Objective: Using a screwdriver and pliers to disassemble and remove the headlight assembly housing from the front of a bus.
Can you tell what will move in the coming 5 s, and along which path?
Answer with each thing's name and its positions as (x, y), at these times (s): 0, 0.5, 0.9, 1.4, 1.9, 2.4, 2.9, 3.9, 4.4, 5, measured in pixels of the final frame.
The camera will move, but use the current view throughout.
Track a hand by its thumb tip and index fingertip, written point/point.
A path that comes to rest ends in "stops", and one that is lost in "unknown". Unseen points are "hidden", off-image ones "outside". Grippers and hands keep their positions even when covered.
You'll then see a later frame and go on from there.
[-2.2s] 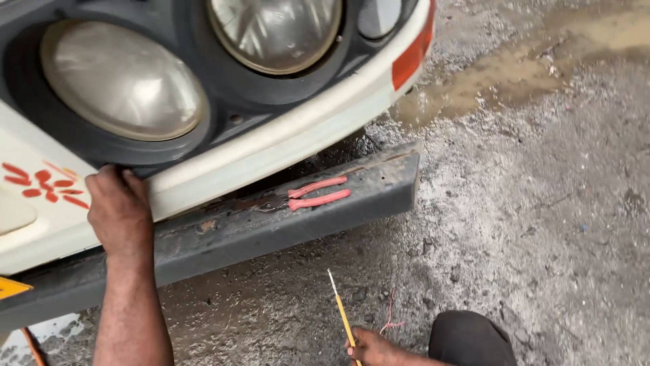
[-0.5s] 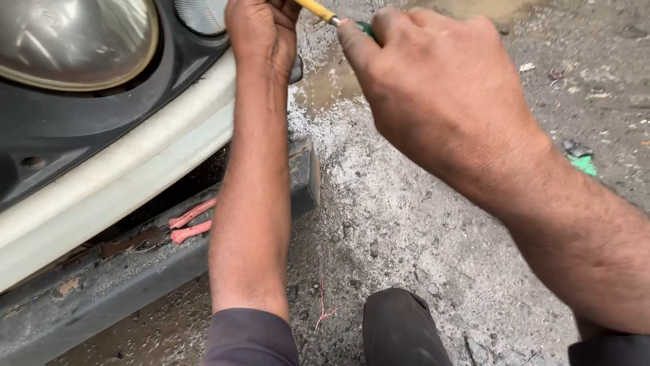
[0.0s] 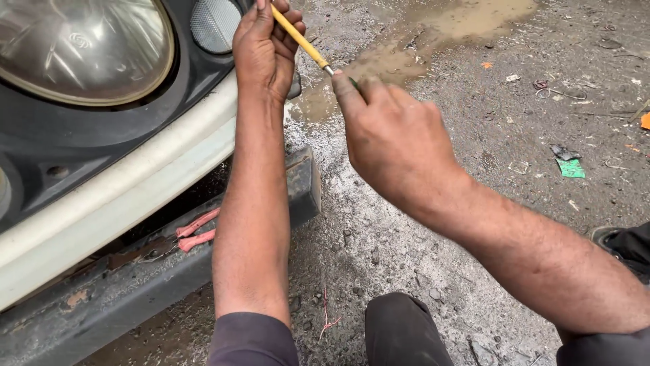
screwdriver with green handle and yellow shaft: (323, 63) (324, 54) (313, 25) (315, 17) (325, 17) (323, 0) (323, 9) (322, 3) (334, 12) outside
left hand: (261, 1)/(276, 1) (256, 2)/outside outside outside outside outside (306, 1)/outside outside outside outside
right hand: (361, 108)/(347, 70) (370, 96)/(347, 60) (335, 54)/(337, 12) (346, 45)/(352, 34) (476, 28)/(422, 49) (484, 10)/(416, 38) (461, 10)/(414, 21) (379, 42)/(351, 3) (384, 46)/(352, 34) (379, 28)/outside

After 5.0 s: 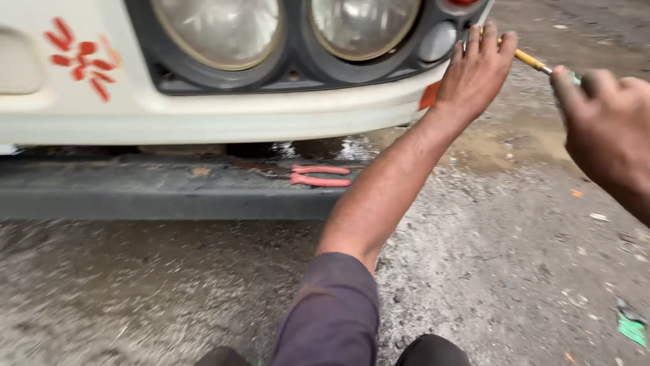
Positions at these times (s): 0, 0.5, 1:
screwdriver with green handle and yellow shaft: (536, 65) (549, 61) (544, 61)
left hand: (497, 55)/(502, 39) (306, 66)/(280, 45) (292, 106)/(282, 77)
right hand: (566, 111)/(560, 89) (577, 95)/(575, 62) (595, 102)/(563, 71)

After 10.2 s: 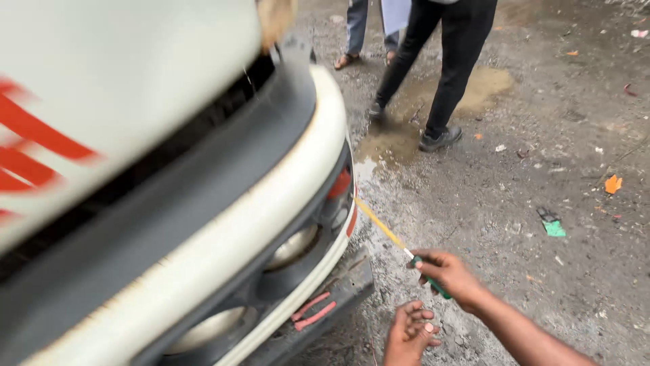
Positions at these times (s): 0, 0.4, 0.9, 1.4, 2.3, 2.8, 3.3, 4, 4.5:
screwdriver with green handle and yellow shaft: (399, 243) (392, 247) (406, 241) (416, 237) (424, 228) (426, 232) (421, 234) (427, 238) (418, 248)
left hand: (432, 326)/(423, 305) (438, 266)/(429, 266) (435, 274)/(462, 261) (434, 273)/(459, 251) (447, 252)/(466, 232) (451, 258)/(465, 247) (458, 240)/(463, 251) (450, 255)/(468, 244) (457, 268)/(469, 272)
right hand: (418, 266)/(410, 253) (412, 264)/(408, 259) (397, 237)/(384, 245) (397, 235)/(392, 241) (396, 223)/(390, 227) (395, 226)/(389, 228) (389, 225)/(388, 224) (378, 221)/(373, 224) (367, 211)/(354, 209)

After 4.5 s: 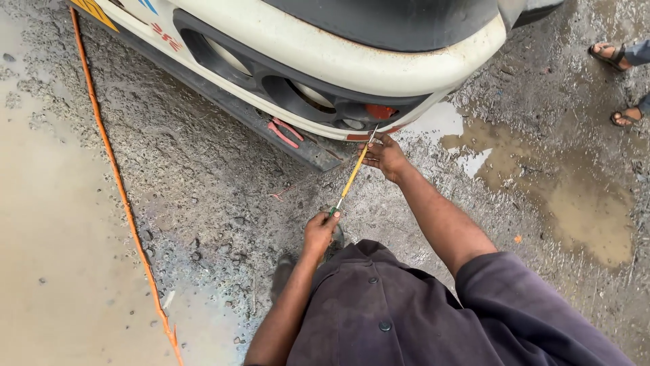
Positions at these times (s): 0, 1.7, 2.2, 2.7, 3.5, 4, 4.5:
screwdriver with green handle and yellow shaft: (347, 187) (302, 152) (291, 145) (287, 139) (269, 139) (269, 140) (313, 146)
left hand: (337, 215)/(336, 224) (298, 176)/(299, 170) (292, 168)/(285, 157) (287, 170)/(277, 154) (274, 166)/(267, 151) (271, 165)/(265, 153) (312, 171)/(301, 158)

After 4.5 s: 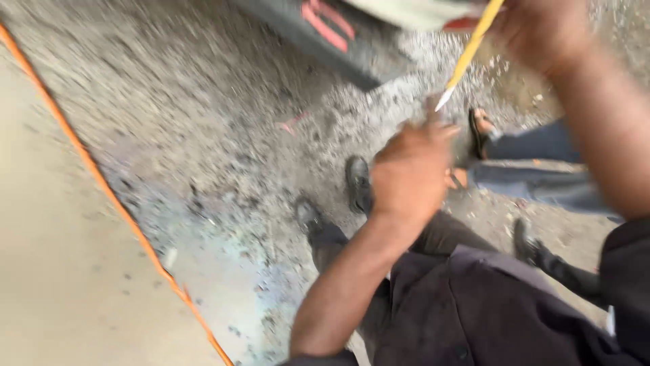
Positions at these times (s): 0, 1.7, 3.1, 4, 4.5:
screwdriver with green handle and yellow shaft: (453, 81) (445, 73) (439, 64) (433, 69) (446, 57)
left hand: (444, 122)/(424, 100) (417, 96)/(436, 130) (464, 20)/(461, 44) outside/(475, 21) outside/(477, 6)

